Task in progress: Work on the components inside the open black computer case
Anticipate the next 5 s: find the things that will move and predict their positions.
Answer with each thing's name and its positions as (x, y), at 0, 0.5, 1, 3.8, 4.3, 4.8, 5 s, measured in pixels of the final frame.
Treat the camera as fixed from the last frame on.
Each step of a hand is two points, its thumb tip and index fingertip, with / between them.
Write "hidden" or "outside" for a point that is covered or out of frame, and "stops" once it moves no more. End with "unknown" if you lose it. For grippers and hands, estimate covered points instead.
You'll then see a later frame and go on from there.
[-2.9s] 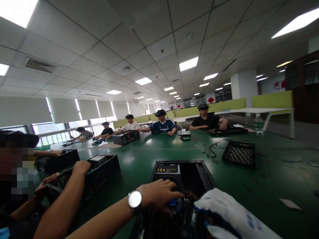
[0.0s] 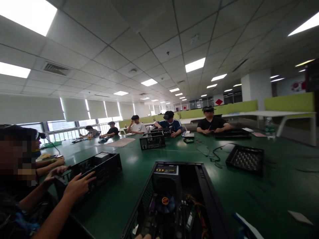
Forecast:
open black computer case with blue fan: (174, 202) (124, 171) (99, 156) (112, 168) stops

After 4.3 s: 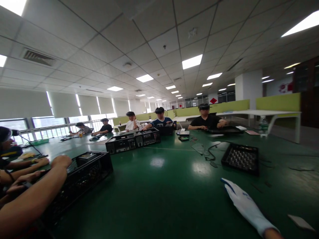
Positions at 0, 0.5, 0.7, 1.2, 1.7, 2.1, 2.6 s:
open black computer case with metal drive cage: (166, 131) (166, 131) (166, 131) (166, 131) (166, 131) (166, 131) (160, 155)

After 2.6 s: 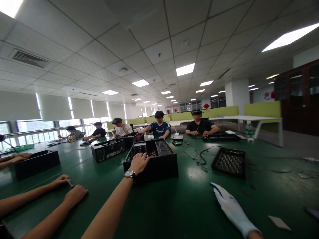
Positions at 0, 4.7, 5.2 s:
open black computer case with metal drive cage: (151, 160) (76, 172) (76, 172)
open black computer case with round heatsink: (130, 139) (158, 169) (157, 210)
left hand: (149, 158)/(147, 153) (159, 172)/(156, 174) outside/(158, 213)
right hand: (219, 193)/(214, 185) (237, 217)/(231, 206) (222, 191)/(215, 175)

